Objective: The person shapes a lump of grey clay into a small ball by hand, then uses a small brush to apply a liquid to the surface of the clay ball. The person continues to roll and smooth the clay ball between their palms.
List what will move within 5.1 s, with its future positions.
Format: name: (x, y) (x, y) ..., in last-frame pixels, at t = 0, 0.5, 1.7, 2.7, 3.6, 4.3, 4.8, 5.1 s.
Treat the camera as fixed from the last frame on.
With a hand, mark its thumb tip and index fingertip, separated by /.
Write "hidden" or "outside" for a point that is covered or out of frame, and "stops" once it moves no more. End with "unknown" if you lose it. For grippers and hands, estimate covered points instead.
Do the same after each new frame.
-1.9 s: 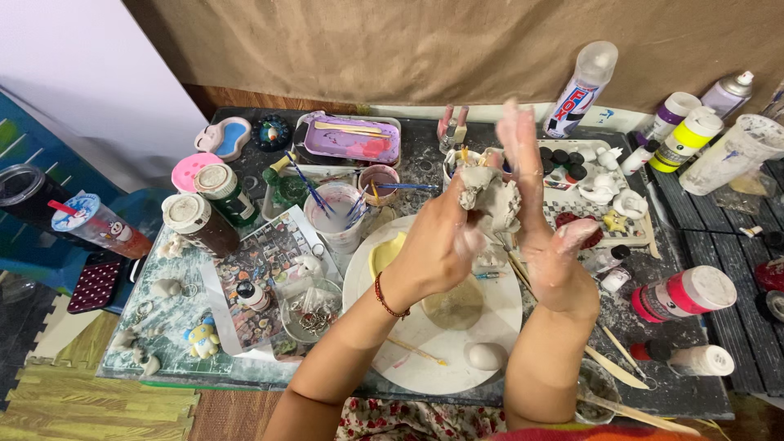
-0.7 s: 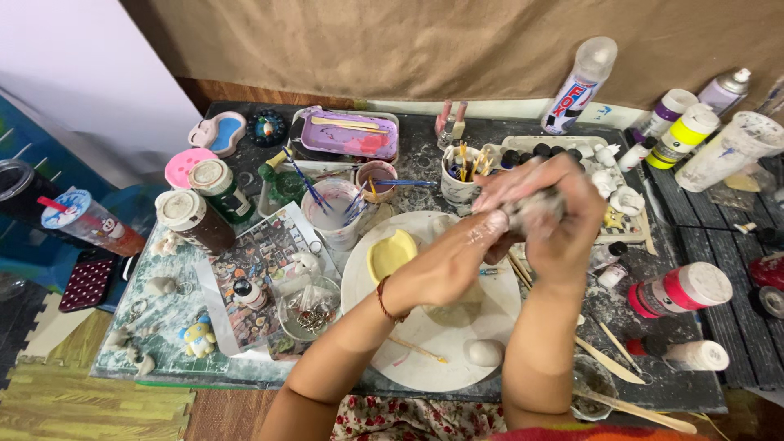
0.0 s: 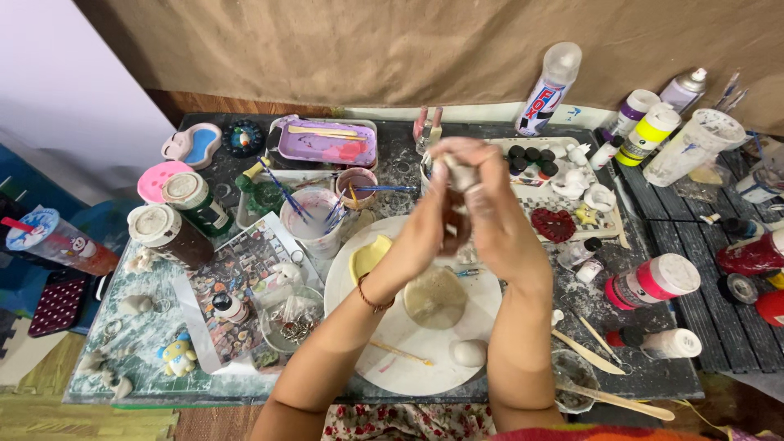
lump of grey clay: (462, 175) (456, 176) (474, 183) (467, 168) (447, 150) (478, 180) stops
left hand: (435, 169)/(469, 219) (452, 186)/(462, 149) (447, 187)/(451, 199) (445, 188)/(440, 156) (429, 163)/(429, 138) (468, 194)/(468, 165) (458, 198)/(463, 161) (471, 211)/(466, 176)
right hand: (484, 188)/(455, 160) (455, 197)/(445, 140) (469, 192)/(462, 194) (472, 177)/(462, 169) (448, 188)/(453, 165) (526, 166)/(488, 166) (494, 187)/(452, 153) (464, 179)/(457, 157)

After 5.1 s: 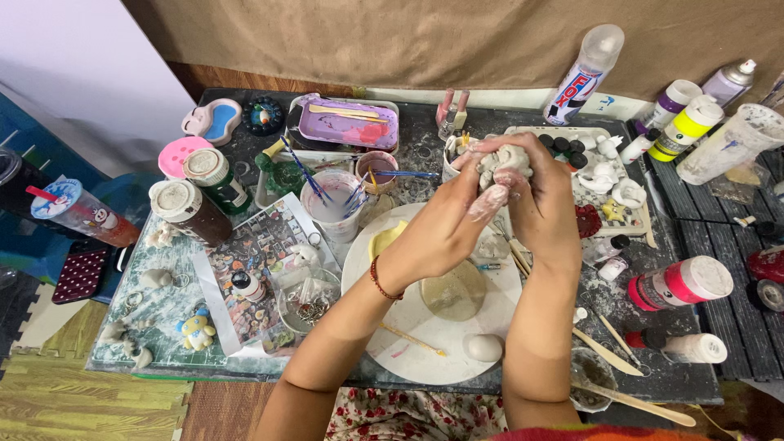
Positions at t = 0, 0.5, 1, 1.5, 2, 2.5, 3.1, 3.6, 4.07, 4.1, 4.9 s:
lump of grey clay: (502, 168) (514, 161) (502, 170) (497, 176) (524, 199) (577, 194) (419, 163) (429, 165) (446, 179) (456, 176) (584, 199)
left hand: (498, 202)/(494, 164) (498, 189)/(501, 152) (490, 187)/(493, 147) (491, 191)/(497, 167) (493, 215)/(501, 152) (499, 188)/(507, 166) (398, 130)/(438, 133) (420, 125)/(439, 130) (421, 123)/(456, 150) (422, 128)/(477, 131) (428, 130)/(512, 112)
right hand: (497, 168)/(488, 144) (531, 162)/(495, 144) (515, 185)/(487, 132) (516, 204)/(500, 104) (578, 171)/(504, 181) (624, 146)/(582, 182) (474, 213)/(420, 170) (595, 203)/(518, 153) (442, 217)/(476, 138) (435, 230)/(475, 138) (626, 190)/(574, 196)

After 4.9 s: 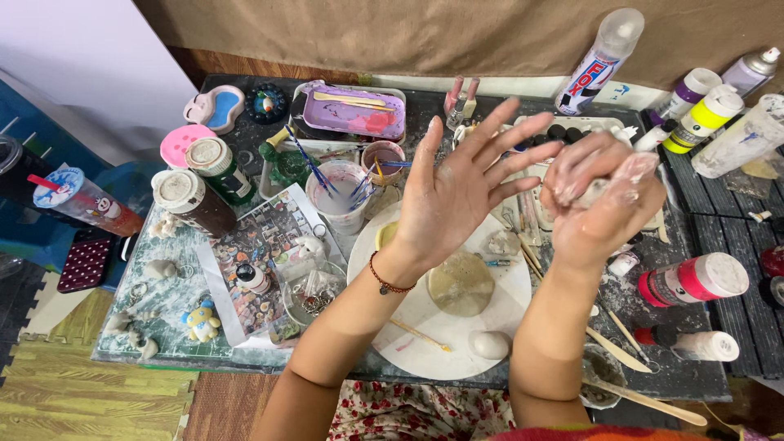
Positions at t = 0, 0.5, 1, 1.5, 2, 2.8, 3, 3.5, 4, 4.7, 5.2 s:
lump of grey clay: (593, 190) (457, 163) (455, 182) (610, 144) (595, 184) (501, 191) (507, 205) (498, 207) (515, 194) (516, 185) (533, 174)
left hand: (434, 118)/(520, 100) (423, 124)/(477, 121) (421, 121)/(439, 179) (421, 140)/(466, 94) (505, 172)/(520, 128) (506, 201)/(521, 186) (515, 212)/(519, 192) (496, 213)/(502, 189) (508, 218)/(517, 190) (503, 202)/(513, 183) (484, 179)/(498, 150)
right hand: (638, 180)/(583, 187) (501, 210)/(460, 126) (461, 208)/(471, 114) (608, 144)/(582, 140) (689, 173)/(606, 182) (517, 225)/(492, 130) (490, 256)/(483, 138) (479, 254)/(482, 139) (511, 210)/(523, 170) (537, 176)/(531, 171) (543, 170)/(529, 183)

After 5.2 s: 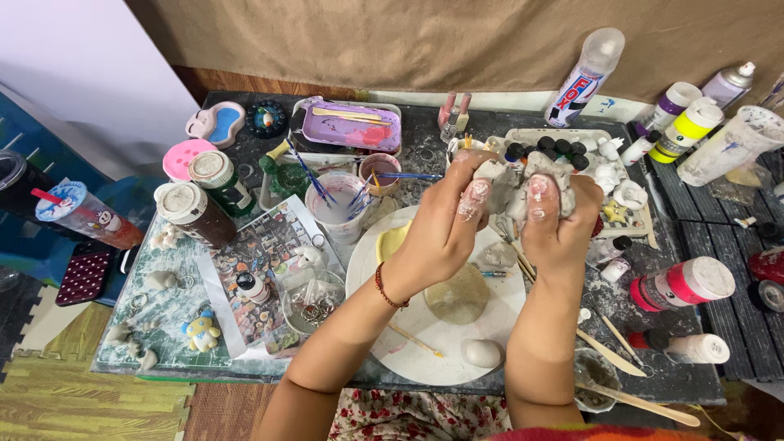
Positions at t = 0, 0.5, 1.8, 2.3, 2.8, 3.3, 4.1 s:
lump of grey clay: (529, 184) (516, 178) (530, 210) (569, 208) (509, 202) (464, 195) (559, 260)
left hand: (482, 188)/(495, 161) (478, 177)/(488, 155) (499, 184)/(537, 176) (520, 202)/(540, 194) (493, 184)/(524, 179) (462, 148)/(466, 187) (532, 237)/(536, 215)
right hand: (539, 180)/(525, 192) (525, 188)/(513, 170) (670, 188)/(578, 220) (674, 173)/(603, 162) (556, 215)/(539, 95) (555, 212)/(522, 110) (542, 273)/(554, 232)

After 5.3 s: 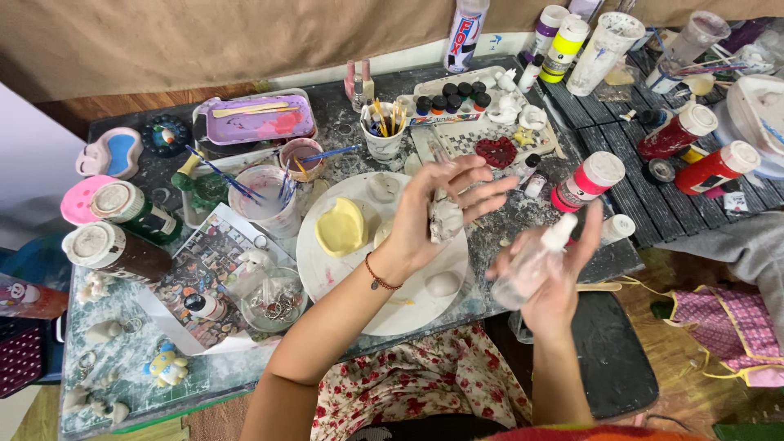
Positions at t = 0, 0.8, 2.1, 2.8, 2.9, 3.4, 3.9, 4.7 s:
lump of grey clay: (445, 219) (443, 222) (438, 219) (437, 215) (434, 213) (420, 206) (390, 199) (380, 148)
small clear spray bottle with white nozzle: (529, 268) (518, 308) (574, 324) (555, 280) (532, 249) (498, 224) (457, 233) (457, 233)
left hand: (448, 166)/(482, 164) (427, 158)/(487, 170) (424, 154)/(486, 162) (424, 154)/(481, 157) (420, 152)/(476, 154) (400, 155)/(448, 136) (355, 148)/(392, 128) (347, 138)/(364, 154)
right hand: (556, 261)/(582, 217) (490, 311)/(517, 284) (552, 316)/(600, 301) (539, 269)/(577, 250) (528, 235)/(566, 214) (489, 219)/(516, 193) (448, 216)/(476, 183) (396, 175)/(382, 110)

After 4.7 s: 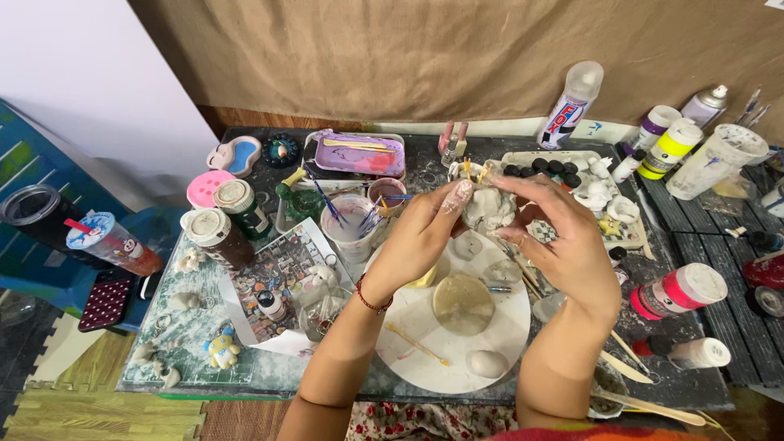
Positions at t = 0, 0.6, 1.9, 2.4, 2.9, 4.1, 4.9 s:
lump of grey clay: (489, 208) (488, 218) (485, 189) (491, 192) (488, 188) (508, 194) (481, 191)
left hand: (463, 193)/(468, 209) (491, 212)/(489, 210) (499, 197)/(480, 189) (485, 204)/(481, 171) (477, 202)/(475, 175) (502, 219)/(481, 204) (480, 197)/(489, 192)
right hand: (496, 235)/(502, 178) (506, 212)/(493, 197) (588, 200)/(516, 122) (493, 190)/(491, 174) (489, 192)/(476, 189) (521, 188)/(495, 200) (461, 222)/(483, 199)

